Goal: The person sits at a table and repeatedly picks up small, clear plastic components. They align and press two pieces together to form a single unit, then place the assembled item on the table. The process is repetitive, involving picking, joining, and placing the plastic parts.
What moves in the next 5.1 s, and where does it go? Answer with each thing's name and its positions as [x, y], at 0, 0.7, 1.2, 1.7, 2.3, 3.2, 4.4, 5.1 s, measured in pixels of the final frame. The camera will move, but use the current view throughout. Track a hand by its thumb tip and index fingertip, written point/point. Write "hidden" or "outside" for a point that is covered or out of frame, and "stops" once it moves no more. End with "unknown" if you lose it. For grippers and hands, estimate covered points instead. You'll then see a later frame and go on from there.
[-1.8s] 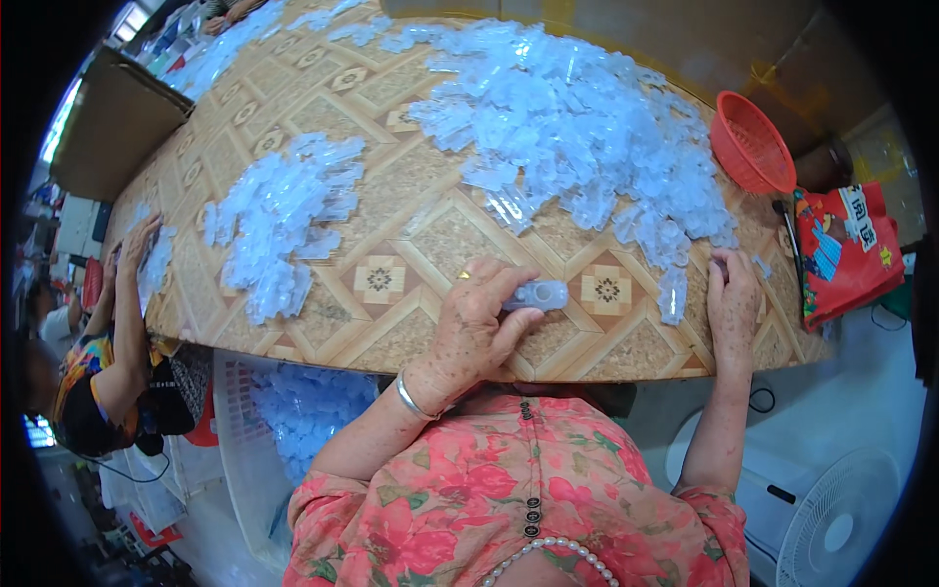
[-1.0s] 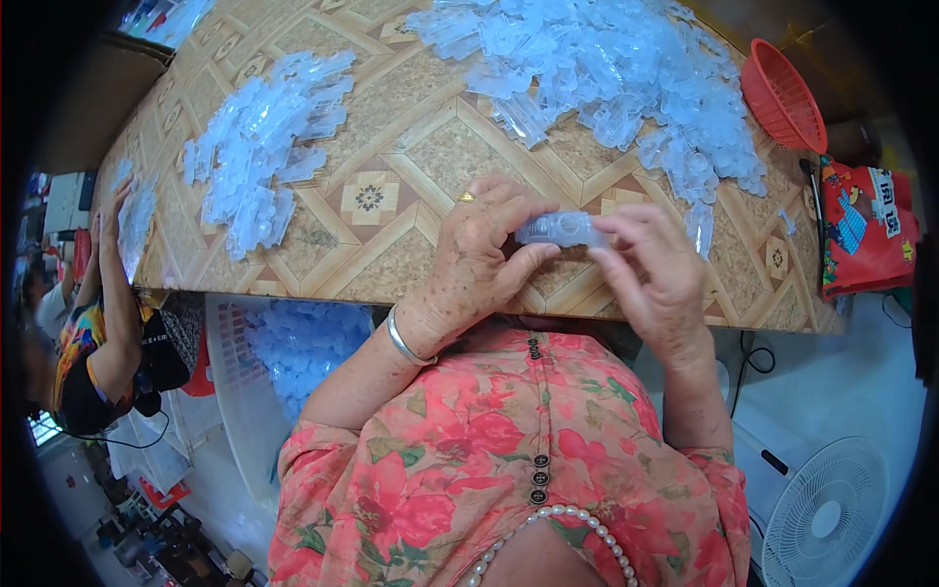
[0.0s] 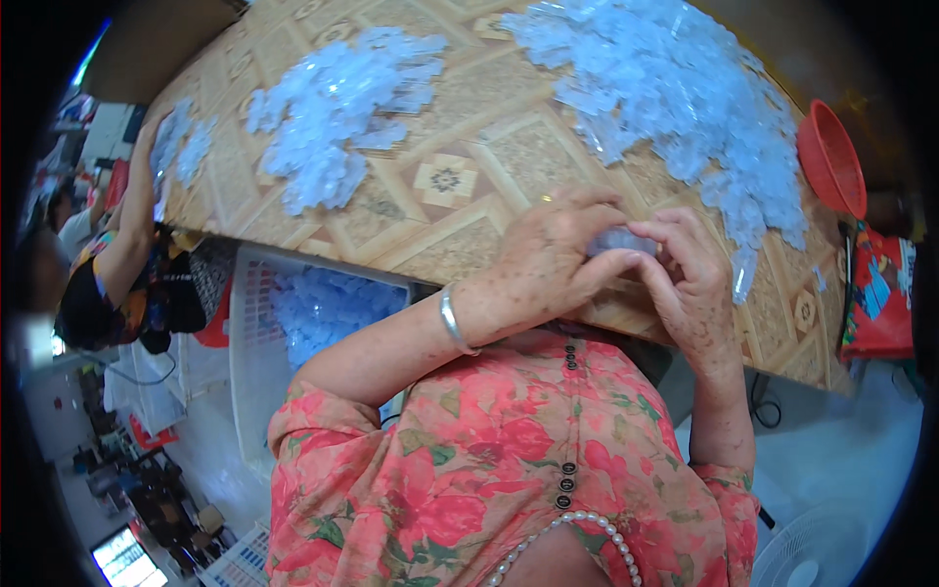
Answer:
stack of clear plastic pieces: [622, 244] [629, 249] [627, 248] [620, 257] [510, 270] hidden hidden hidden
bunch of clear plastic pieces: [744, 271] [744, 271] [744, 271] [744, 271] [744, 271] [645, 229] [628, 211] [622, 205]
small bunch of clear plastic pieces: hidden hidden hidden hidden hidden [743, 224] [738, 222] [695, 236]
left hand: [627, 258]/[621, 222] [633, 255]/[637, 233] [632, 259]/[635, 236] [627, 267]/[627, 252] [497, 274]/[510, 249] [645, 250]/[660, 229] [627, 220]/[639, 212] [629, 221]/[634, 202]
right hand: [637, 256]/[639, 230] [644, 245]/[638, 227] [638, 235]/[641, 249] [629, 242]/[633, 257] [645, 276]/[657, 248] [637, 280]/[667, 235] [716, 231]/[741, 214] [712, 248]/[705, 235]

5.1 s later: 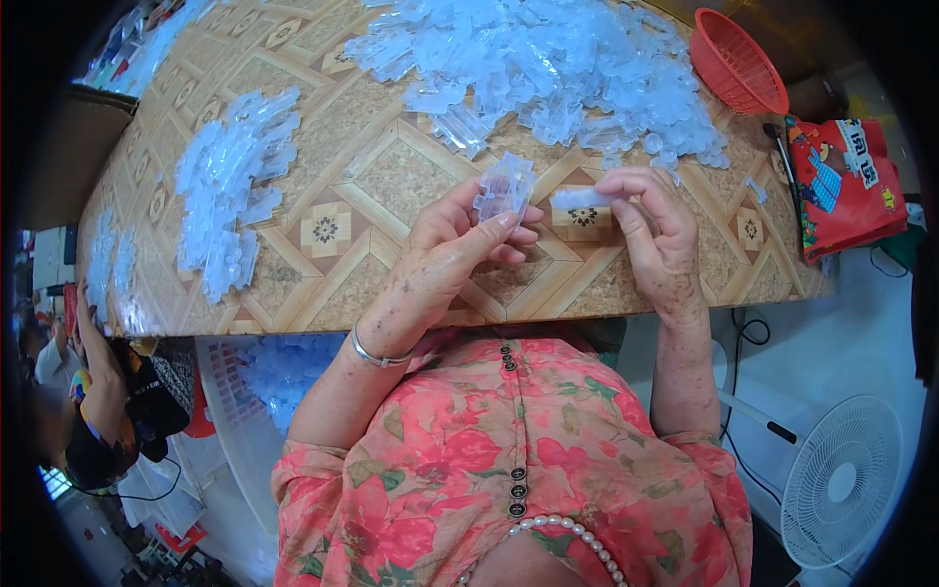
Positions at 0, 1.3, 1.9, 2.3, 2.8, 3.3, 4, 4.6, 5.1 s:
bunch of clear plastic pieces: [503, 191] [511, 199] [525, 204] [536, 210] [538, 215] [536, 212] [540, 210] [539, 204] [533, 210]
small bunch of clear plastic pieces: [582, 198] [592, 205] [541, 195] hidden hidden hidden hidden hidden hidden
left hand: [509, 207]/[518, 183] [486, 190]/[524, 192] [490, 190]/[529, 179] [483, 189]/[533, 191] [505, 200]/[532, 167] [508, 204]/[529, 161] [520, 209]/[542, 164] [510, 198]/[533, 153] [509, 204]/[529, 158]
right hand: [617, 201]/[603, 191] [609, 193]/[606, 169] [542, 251]/[555, 215] [544, 252]/[567, 210] [531, 260]/[556, 171] [524, 251]/[544, 172] [530, 248]/[559, 171] [523, 242]/[555, 160] [516, 249]/[547, 164]

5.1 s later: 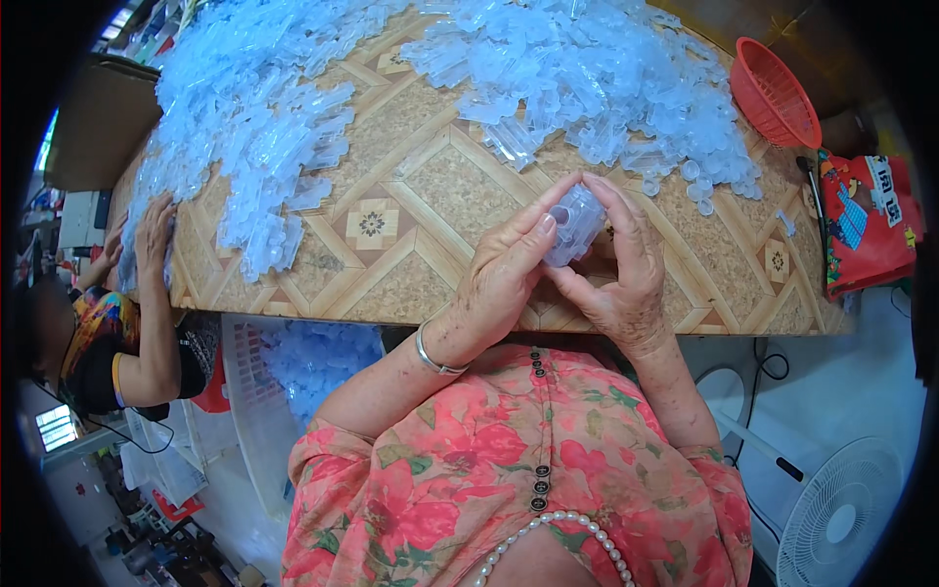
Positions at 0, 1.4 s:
left hand: [553, 216]/[574, 175] [577, 251]/[579, 174]

